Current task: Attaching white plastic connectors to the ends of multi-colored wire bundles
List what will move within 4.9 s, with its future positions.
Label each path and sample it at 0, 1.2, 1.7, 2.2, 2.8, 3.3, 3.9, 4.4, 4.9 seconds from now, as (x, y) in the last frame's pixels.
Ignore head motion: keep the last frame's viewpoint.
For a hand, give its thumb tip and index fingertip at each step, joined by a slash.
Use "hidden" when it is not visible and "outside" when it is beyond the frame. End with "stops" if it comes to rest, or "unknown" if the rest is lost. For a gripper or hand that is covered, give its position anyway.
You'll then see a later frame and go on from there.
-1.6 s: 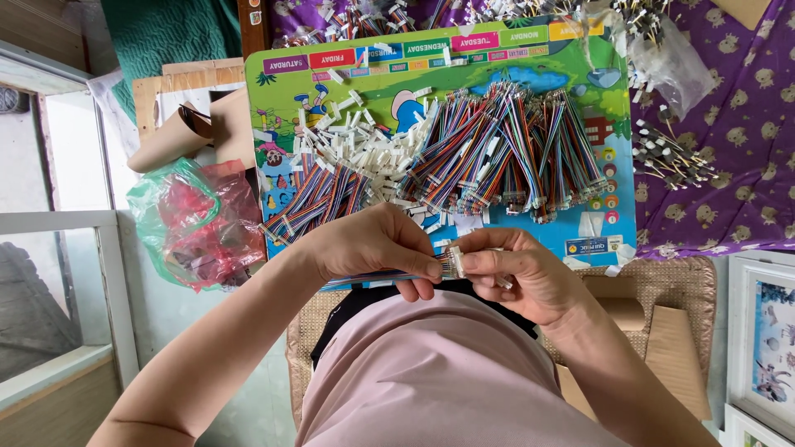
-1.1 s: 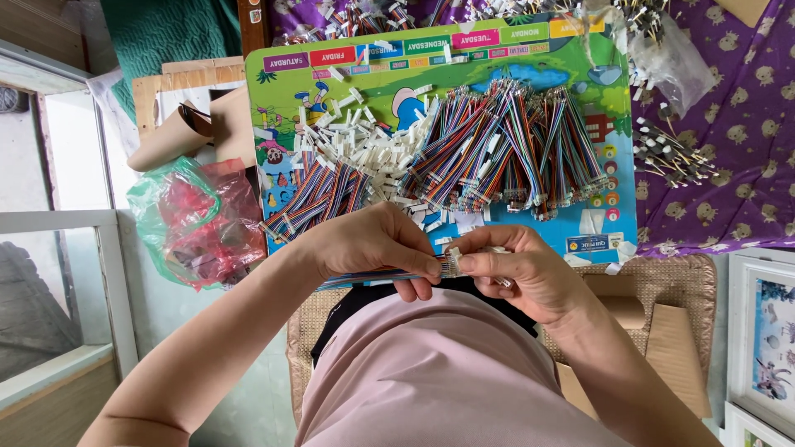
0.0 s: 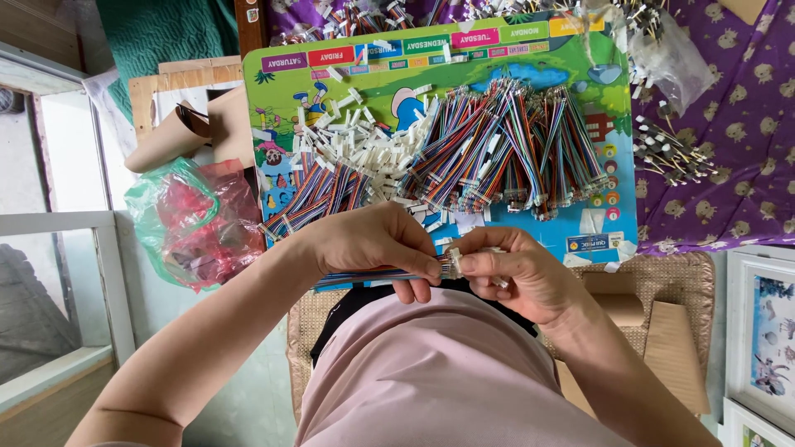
multi-colored ribbon wire bundle: (379, 274) (395, 276) (390, 271) (385, 283) (382, 276) (383, 273) (386, 265) stops
white plastic connector: (455, 262) (459, 247) (451, 242) (458, 254) (457, 259) (459, 256) (455, 253) (449, 251) (454, 247)
handful of white plastic connectors: (499, 278) (494, 273) (489, 272) (502, 279) (505, 281) (510, 278) (506, 257) (498, 255) (503, 269)
left hand: (442, 277)/(446, 278) (447, 263)/(448, 263) (443, 256)/(447, 266) (440, 275)/(443, 277) (440, 273)/(443, 276) (448, 274)/(449, 275) (449, 264)/(445, 268) (433, 254)/(435, 273) (433, 227)/(437, 243)
right hand: (465, 267)/(454, 253) (468, 244)/(457, 243) (468, 233)/(453, 230) (471, 255)/(455, 243) (472, 260)/(455, 249) (472, 262)/(460, 248) (456, 257)/(456, 250) (447, 252)/(445, 247) (461, 248)/(450, 240)

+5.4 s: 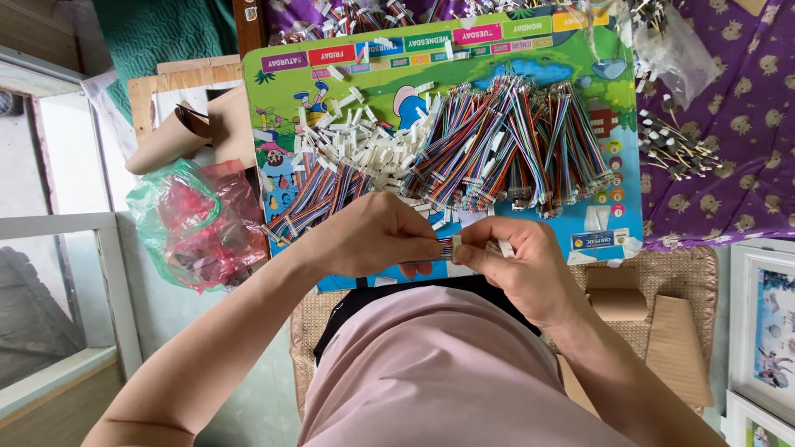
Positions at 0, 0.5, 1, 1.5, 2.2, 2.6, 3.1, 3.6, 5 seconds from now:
multi-colored ribbon wire bundle: (388, 258) (388, 245) (380, 246) (335, 222) hidden hidden hidden hidden hidden
multi-colored ribbon wire bundle: hidden hidden hidden hidden (452, 163) (431, 178) (428, 256) (425, 262) (411, 265)
white plastic connector: (456, 248) (455, 232) (446, 233) hidden hidden hidden hidden hidden hidden
handful of white plastic connectors: (503, 251) (500, 244) (491, 246) (527, 224) (484, 258) (488, 248) (493, 234) (502, 238) (495, 240)
left hand: (438, 249)/(440, 264) (434, 238)/(424, 250) (433, 244)/(426, 250) (390, 187)/(382, 171) (463, 219)/(471, 224) (454, 205)/(461, 213) (473, 215)/(466, 226) (470, 230)/(467, 244) (453, 232)/(447, 244)
right hand: (454, 249)/(449, 243) (458, 235)/(457, 228) (446, 240)/(445, 232) (523, 176)/(496, 189) (451, 236)/(453, 246) (444, 249)/(450, 263) (477, 193)/(472, 211) (478, 187)/(481, 221) (474, 196)/(470, 234)

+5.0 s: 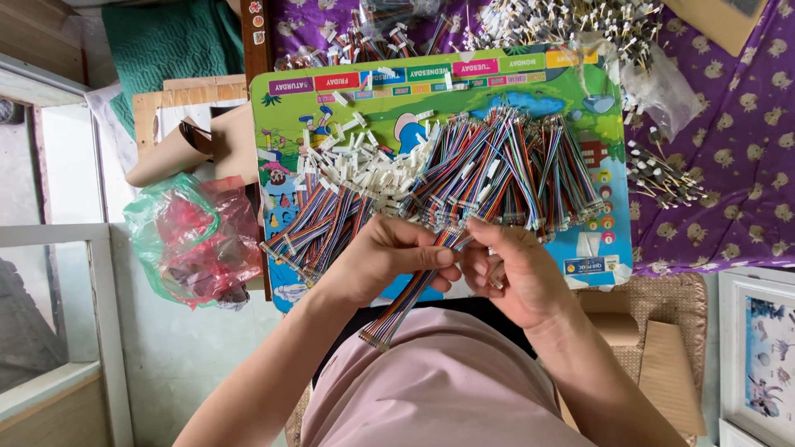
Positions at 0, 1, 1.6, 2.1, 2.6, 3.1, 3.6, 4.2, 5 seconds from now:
multi-colored ribbon wire bundle: (412, 289) (404, 277) (405, 293) (399, 300) (394, 302) (389, 293) (384, 290) stops
handful of white plastic connectors: (493, 267) (486, 265) (489, 287) (485, 290) (488, 273) (505, 289) (503, 291) (503, 289) (500, 266)
left hand: (455, 259)/(448, 270) (447, 242)/(448, 255) (452, 272)/(452, 284) (450, 294)/(450, 301) (450, 302)/(454, 299) (442, 296)/(444, 291) (441, 291)/(445, 288) (441, 292)/(446, 288) (436, 274)/(438, 280)
right hand: (473, 223)/(469, 260) (489, 242)/(450, 221) (464, 257)/(452, 247) (462, 263)/(458, 266) (456, 277)/(443, 267) (473, 275)/(460, 265) (466, 276)/(454, 269) (467, 278)/(456, 271) (453, 267)/(453, 261)

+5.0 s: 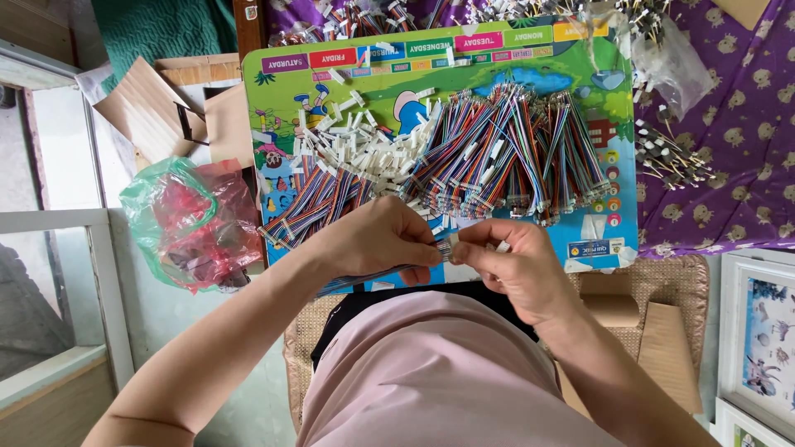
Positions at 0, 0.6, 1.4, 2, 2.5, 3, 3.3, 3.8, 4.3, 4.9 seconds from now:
multi-colored ribbon wire bundle: (383, 271) (378, 265) (387, 273) (388, 280) (382, 283) (377, 296) (378, 292) (380, 293) (390, 241) (377, 237)
white plastic connector: (452, 248) (446, 253) (450, 254) (457, 255) (455, 255) (455, 258) (457, 257) (458, 259) (459, 237) (461, 230)
handful of white plastic connectors: (502, 250) (492, 251) (499, 267) (503, 276) (501, 276) (501, 267) stops
left hand: (436, 258)/(438, 264) (436, 260)/(439, 267) (435, 255)/(439, 273) (431, 244)/(433, 258) (441, 248)/(430, 262) (439, 257)/(430, 274) (445, 254)/(423, 272) (445, 250)/(422, 270) (455, 240)/(449, 227) (450, 240)/(437, 242)
right hand: (454, 251)/(453, 245) (441, 253)/(441, 246) (456, 258)/(451, 250) (464, 257)/(452, 248) (461, 258)/(452, 249) (461, 262)/(451, 251) (462, 263)/(455, 252) (461, 264)/(456, 253) (465, 241)/(457, 234) (466, 236)/(458, 229)

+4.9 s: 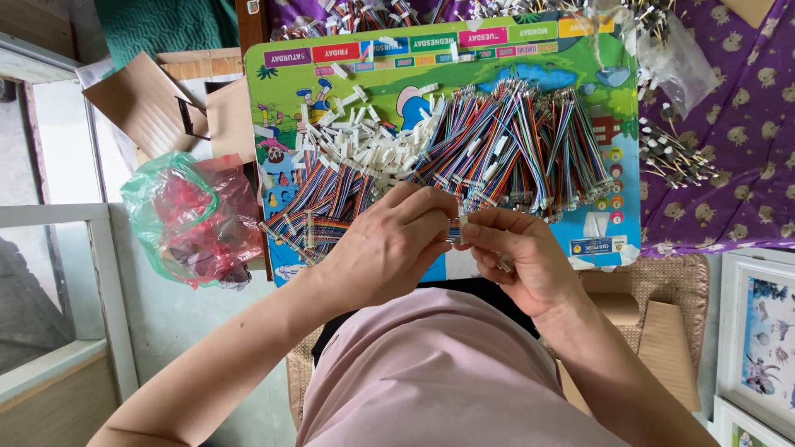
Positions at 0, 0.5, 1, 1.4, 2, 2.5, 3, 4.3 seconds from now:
multi-colored ribbon wire bundle: (383, 232) (324, 202) stops
multi-colored ribbon wire bundle: hidden hidden hidden (503, 169) (472, 162) (442, 205) (439, 264) (425, 269)
white plastic connector: (463, 227) (413, 208) (363, 189) stops
handful of white plastic connectors: (504, 263) (516, 268) (527, 273) (535, 277) hidden hidden (528, 263) (509, 265)
left hand: (453, 236)/(440, 238) (409, 186)/(402, 187) (484, 196)/(469, 195) (502, 192)/(507, 206) (476, 225)/(481, 234) (438, 129)/(452, 135) (490, 238)/(487, 247) (481, 235)/(480, 248)
right hand: (469, 233)/(461, 226) (487, 208)/(483, 211) (520, 204)/(537, 218) (510, 219)/(521, 252) (477, 249)/(482, 268) (459, 280)/(472, 298) (499, 202)/(488, 220) (483, 207)/(473, 220)

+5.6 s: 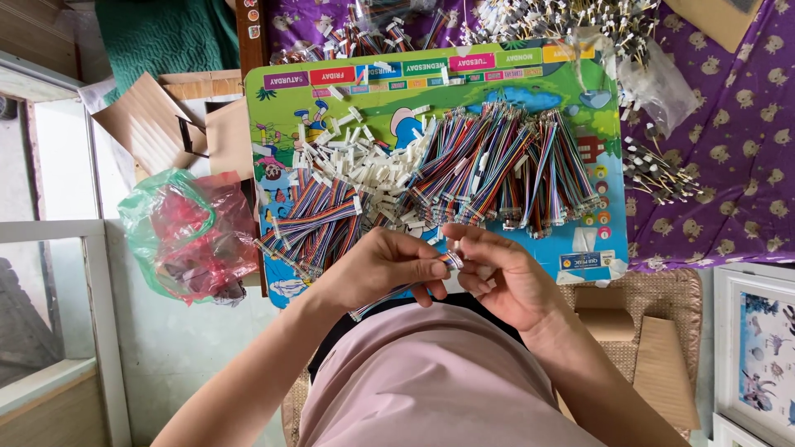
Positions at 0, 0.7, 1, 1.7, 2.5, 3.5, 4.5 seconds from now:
multi-colored ribbon wire bundle: (400, 288) (387, 278) (387, 275) (384, 276) (377, 274) (381, 259) hidden
white plastic connector: (442, 233) (458, 258) (459, 260) (456, 260) (447, 256) (446, 243) hidden
handful of white plastic connectors: (489, 281) (491, 289) (497, 284) (499, 284) (491, 258) (487, 255) hidden
left hand: (446, 274)/(446, 283) (445, 273)/(445, 276) (446, 275)/(446, 278) (444, 274)/(447, 275) (439, 264)/(441, 271) (435, 255)/(425, 276) (490, 250)/(491, 267)
right hand: (464, 245)/(445, 228) (467, 258)/(455, 243) (471, 262)/(458, 245) (468, 264)/(455, 250) (446, 260)/(449, 254) (447, 250)/(447, 243) (504, 258)/(499, 270)

